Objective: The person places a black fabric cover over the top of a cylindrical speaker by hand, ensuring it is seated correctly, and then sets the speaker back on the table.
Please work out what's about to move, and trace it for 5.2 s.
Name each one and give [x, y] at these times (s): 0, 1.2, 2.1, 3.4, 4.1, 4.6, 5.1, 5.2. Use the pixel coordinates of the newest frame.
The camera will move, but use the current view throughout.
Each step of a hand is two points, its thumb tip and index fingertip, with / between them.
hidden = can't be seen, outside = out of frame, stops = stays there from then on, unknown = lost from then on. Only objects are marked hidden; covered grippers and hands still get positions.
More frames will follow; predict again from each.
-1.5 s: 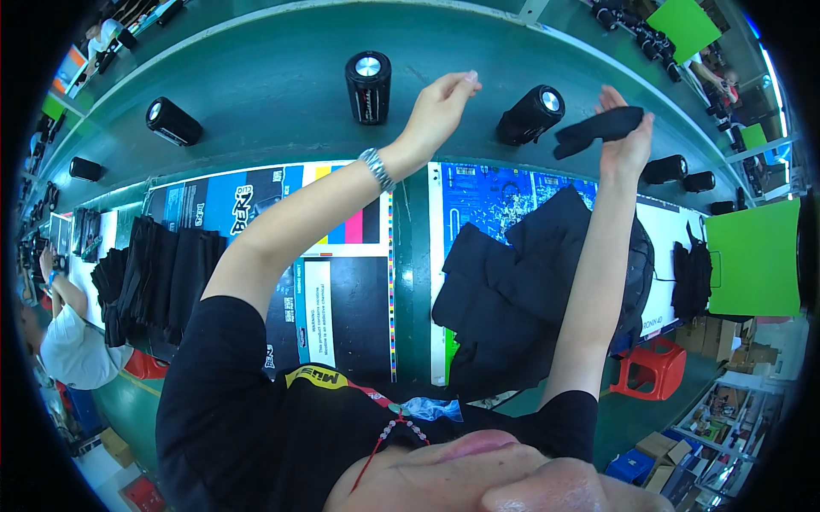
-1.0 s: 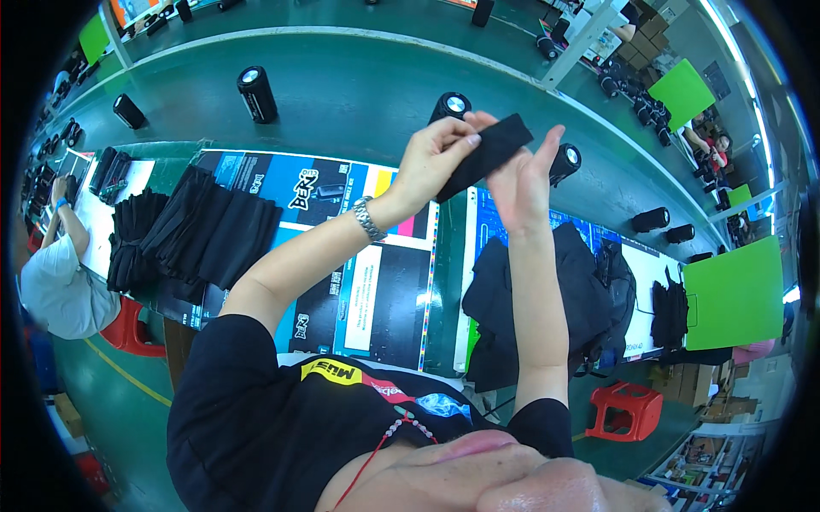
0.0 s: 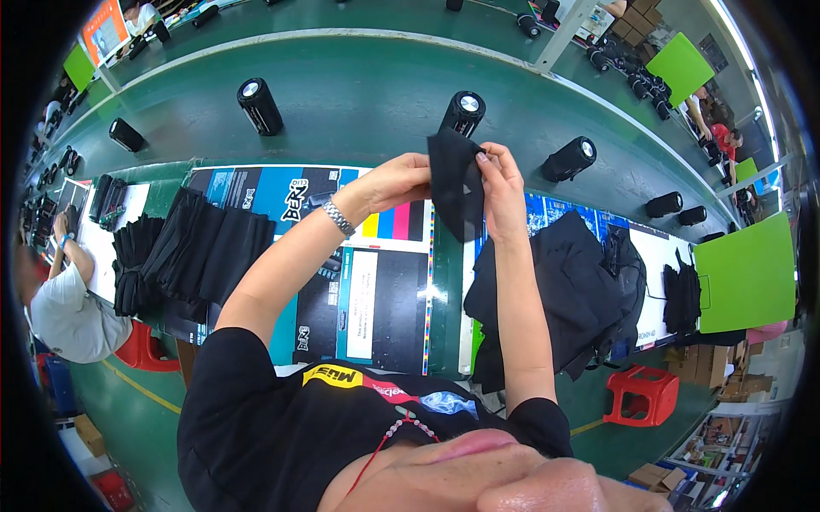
black cylindrical speaker: [463, 113] [463, 113] [499, 121] [505, 123] [514, 126] [461, 174] stops
black fabric cover: [456, 186] [497, 120] [504, 125] [525, 108] [513, 131] [462, 175] stops
left hand: [442, 163]/[455, 167] [493, 96]/[496, 109] [462, 81]/[496, 103] [491, 101]/[482, 97] [471, 100]/[496, 119] [353, 187]/[345, 167] [250, 246]/[249, 243] [250, 244]/[252, 241]
right hand: [481, 152]/[480, 146] [507, 124]/[501, 125] [508, 125]/[492, 130] [467, 116]/[471, 116] [509, 112]/[496, 115] [565, 146]/[550, 146] [329, 218]/[324, 221] [290, 235]/[287, 235]

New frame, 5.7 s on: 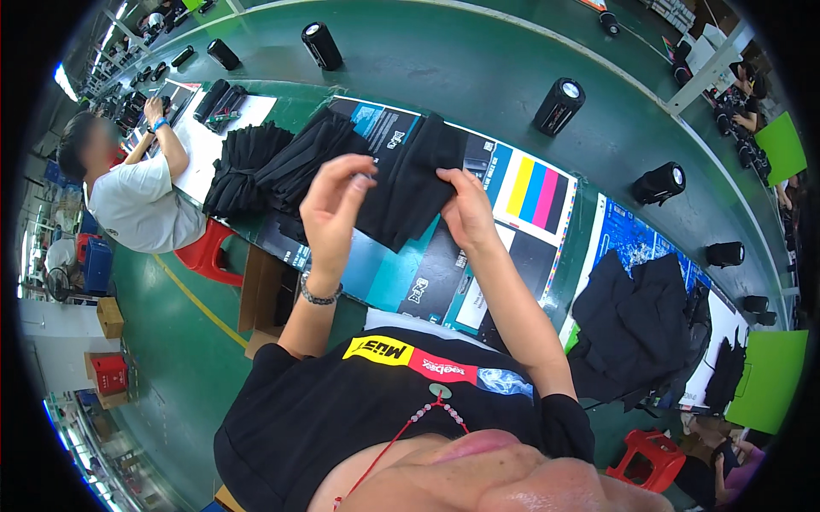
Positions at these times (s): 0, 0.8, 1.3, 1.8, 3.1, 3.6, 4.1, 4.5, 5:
black cylindrical speaker: [559, 106] [559, 106] [559, 106] [559, 106] [559, 106] [631, 155] [630, 158] [608, 138] [598, 126]
black fabric cover: [423, 179] [509, 202] [577, 145] [591, 120] [611, 139] [614, 154] [613, 161] [596, 142] [584, 114]
black fabric cover: hidden [537, 203] [608, 164] [615, 140] [612, 182] [623, 199] [618, 190] [614, 183] hidden
left hand: [369, 178]/[373, 161] [504, 204]/[519, 190] [577, 118]/[582, 121] [583, 96]/[584, 95] [616, 121]/[615, 133] [615, 132]/[616, 141] [614, 126]/[617, 129] [598, 96]/[605, 104] [566, 83]/[568, 79]
right hand: [442, 168]/[431, 160] [541, 184]/[532, 171] [618, 138]/[610, 129] [618, 120]/[611, 116] [630, 140]/[621, 147] [630, 152]/[624, 155] [631, 165]/[630, 168] [631, 149]/[622, 160] [582, 128]/[607, 119]

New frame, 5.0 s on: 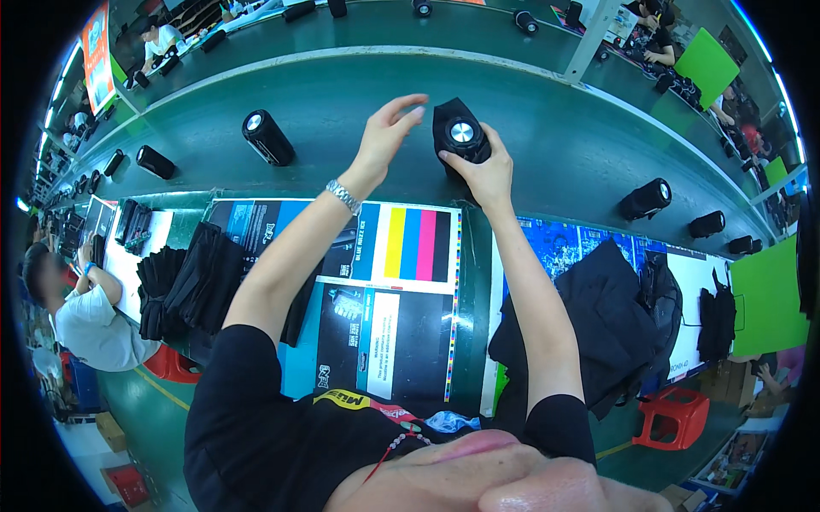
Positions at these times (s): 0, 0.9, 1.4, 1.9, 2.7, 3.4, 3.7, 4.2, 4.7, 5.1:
black cylindrical speaker: [463, 143] [485, 158] [500, 157] [515, 168] [536, 169] stops
black cylindrical speaker: [268, 137] [268, 137] [268, 137] [268, 137] [268, 137] [268, 137] [268, 137] [268, 137] [383, 145] [377, 131]
black fabric cover: [456, 128] [495, 141] [503, 138] [515, 176] [526, 175] [543, 174] stops
black fabric cover: hidden hidden [555, 181] [536, 190] [468, 221] [285, 239] [322, 145] [360, 120] [377, 143] [374, 131]
left hand: [415, 108]/[422, 100] [503, 129]/[492, 123] [480, 86]/[490, 92] [499, 124]/[520, 138] [464, 194]/[474, 193] [316, 197]/[335, 197] [324, 122]/[326, 119] [344, 121]/[350, 126] [375, 109]/[384, 119] [386, 112]/[391, 115]
right hand: [448, 151]/[479, 127] [478, 141]/[498, 141] [536, 139]/[538, 146] [531, 125]/[521, 137] [524, 152]/[489, 146] [350, 175]/[345, 175] [369, 117]/[372, 114] [379, 110]/[384, 113] [404, 126]/[403, 130] [424, 132]/[426, 134]

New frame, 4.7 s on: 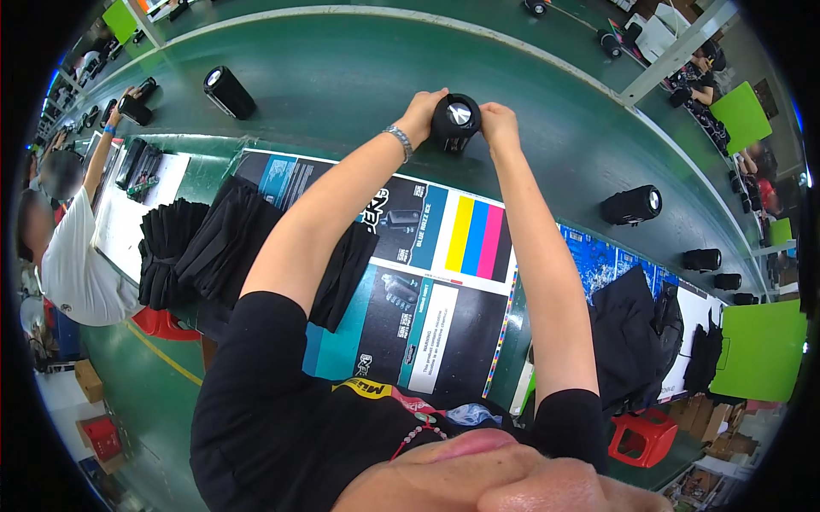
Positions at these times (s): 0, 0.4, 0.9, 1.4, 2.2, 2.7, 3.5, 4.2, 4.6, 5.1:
black cylindrical speaker: [455, 124] [448, 107] [487, 122] [498, 129] [501, 136] [613, 188] stops
black fabric cover: [455, 122] [448, 107] [492, 128] [528, 131] [559, 133] [548, 188] stops
black fabric cover: hidden hidden hidden hidden hidden hidden hidden [309, 261] [309, 257] [296, 273]
left hand: [447, 82]/[454, 95] [452, 88]/[454, 91] [484, 87]/[478, 65] [442, 109]/[438, 100] [535, 102]/[521, 95] [501, 56]/[519, 72] [489, 104]/[489, 107] [291, 259]/[283, 256] [243, 257]/[250, 243] [272, 246]/[284, 246]
right hand: [473, 108]/[469, 111] [492, 119]/[492, 121] [497, 134]/[501, 138] [497, 114]/[504, 106] [498, 120]/[514, 120] [582, 105]/[542, 103] [577, 142]/[562, 143] [308, 259]/[319, 252] [301, 251]/[292, 224] [298, 272]/[295, 249]

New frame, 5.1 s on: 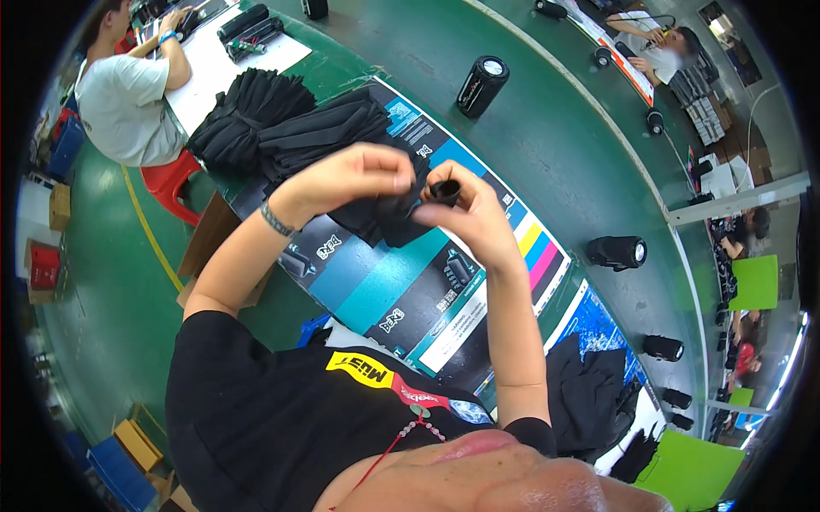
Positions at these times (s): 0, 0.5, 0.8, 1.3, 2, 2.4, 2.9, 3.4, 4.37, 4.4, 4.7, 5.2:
black cylindrical speaker: [482, 86] [482, 86] [482, 86] [482, 86] [511, 116] [534, 129] [649, 181] [632, 199] [630, 199] [633, 201] [622, 199] [629, 212]
black fabric cover: [413, 205] [512, 86] [506, 72] [521, 97] [511, 117] [533, 131] [648, 176] [626, 195] [632, 193] [634, 196] [618, 202] [624, 216]
left hand: [404, 170]/[408, 177] [491, 71]/[494, 72] [494, 59]/[494, 59] [515, 79]/[507, 90] [507, 103]/[508, 101] [531, 90]/[539, 106] [521, 83]/[540, 103] [585, 147]/[580, 142] [605, 126]/[609, 148] [608, 134]/[611, 157] [586, 145]/[592, 172] [580, 143]/[595, 179]
right hand: [423, 204]/[427, 185] [524, 99]/[521, 94] [530, 82]/[528, 80] [525, 114]/[520, 116] [528, 138]/[527, 141] [533, 150]/[531, 154] [589, 163]/[600, 161] [566, 158]/[592, 162] [633, 164]/[602, 150] [633, 166]/[605, 152] [605, 179]/[589, 169] [605, 203]/[579, 183]

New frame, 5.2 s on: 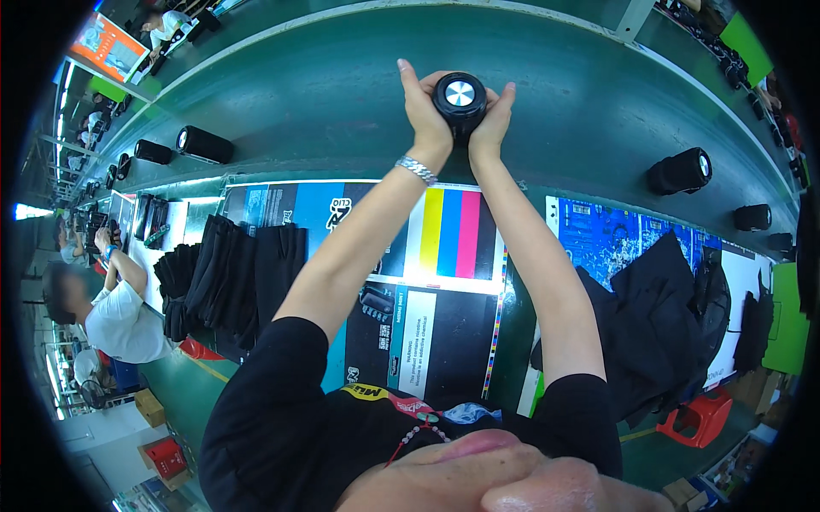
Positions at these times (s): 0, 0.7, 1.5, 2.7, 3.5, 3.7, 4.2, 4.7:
black cylindrical speaker: [459, 106] [469, 119] [545, 167] stops
black fabric cover: [459, 118] [469, 126] [543, 169] stops
black fabric cover: hidden hidden [335, 265] [287, 300] [279, 337] [278, 330] [252, 156] [303, 100]
black fabric cover: hidden hidden hidden [322, 310] [320, 350] [324, 346] [300, 168] [340, 96]
left hand: [403, 64]/[466, 76] [364, 140]/[379, 134] [328, 294]/[319, 280] [252, 269]/[275, 263] [252, 297]/[249, 273] [249, 296]/[269, 287] [228, 144]/[232, 137] [272, 91]/[277, 97]
right hand: [516, 85]/[469, 91] [462, 80]/[491, 69] [328, 252]/[339, 241] [303, 256]/[289, 268] [278, 314]/[272, 304] [283, 308]/[284, 299] [266, 126]/[269, 119] [319, 69]/[313, 70]

